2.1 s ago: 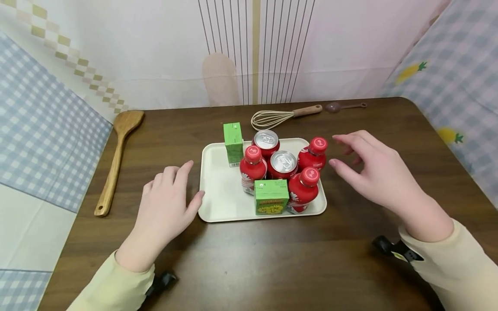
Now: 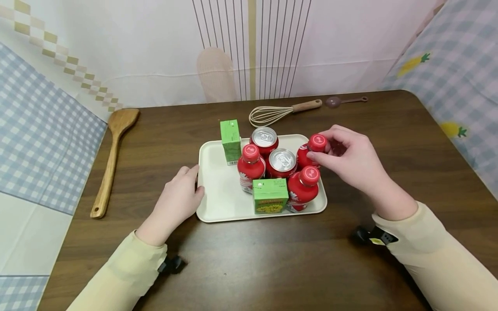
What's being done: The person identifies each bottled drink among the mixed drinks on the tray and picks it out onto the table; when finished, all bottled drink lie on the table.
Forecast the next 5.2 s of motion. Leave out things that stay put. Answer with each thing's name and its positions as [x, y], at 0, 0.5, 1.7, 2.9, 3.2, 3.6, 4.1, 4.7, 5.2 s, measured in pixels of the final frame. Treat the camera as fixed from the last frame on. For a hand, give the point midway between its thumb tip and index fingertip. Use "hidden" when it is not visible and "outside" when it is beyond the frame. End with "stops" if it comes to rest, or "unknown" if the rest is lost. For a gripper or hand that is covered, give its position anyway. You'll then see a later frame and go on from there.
red drink bottle: [310, 154] [318, 148] [344, 125] stops
red drink bottle: [303, 188] [303, 188] [303, 188] [303, 188] [303, 188] [303, 188] [302, 188] [302, 188] [316, 174]
right hand: [312, 148] [325, 135] [353, 108] [342, 126] [315, 172] [305, 185] [305, 184] [305, 185] [325, 165]

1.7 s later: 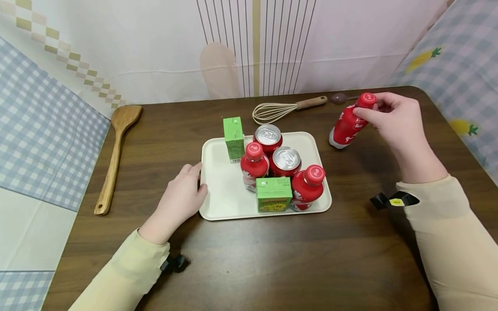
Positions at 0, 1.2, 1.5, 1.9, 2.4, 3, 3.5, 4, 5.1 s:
red drink bottle: [307, 187] [307, 187] [307, 187] [307, 187] [306, 187] [306, 187] [321, 173] [350, 148] [359, 150]
right hand: [360, 105] [349, 124] [320, 171] [310, 185] [310, 183] [309, 185] [330, 164] [360, 131] [373, 136]

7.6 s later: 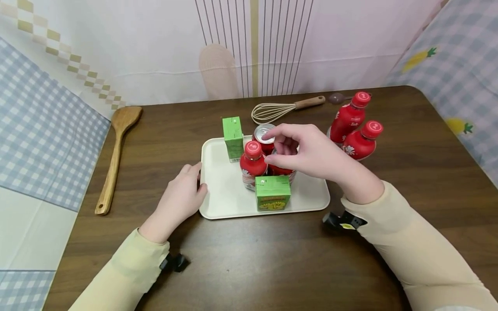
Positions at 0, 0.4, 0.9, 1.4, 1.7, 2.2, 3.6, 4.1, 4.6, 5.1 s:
red drink bottle: [253, 165] [253, 165] [251, 165] [252, 165] [252, 164] [251, 162] [239, 204] [258, 231] [293, 229] [325, 209]
right hand: [269, 150] [259, 154] [255, 156] [253, 158] [254, 158] [254, 154] [244, 203] [262, 228] [297, 226] [337, 203]

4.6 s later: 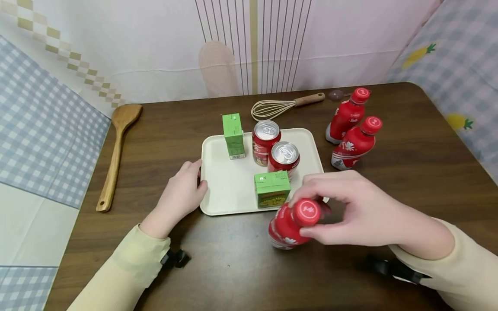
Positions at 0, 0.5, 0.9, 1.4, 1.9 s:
red drink bottle: [293, 224] [324, 204] [347, 184] [366, 178] [371, 177]
right hand: [297, 221] [336, 199] [361, 176] [381, 169] [386, 168]

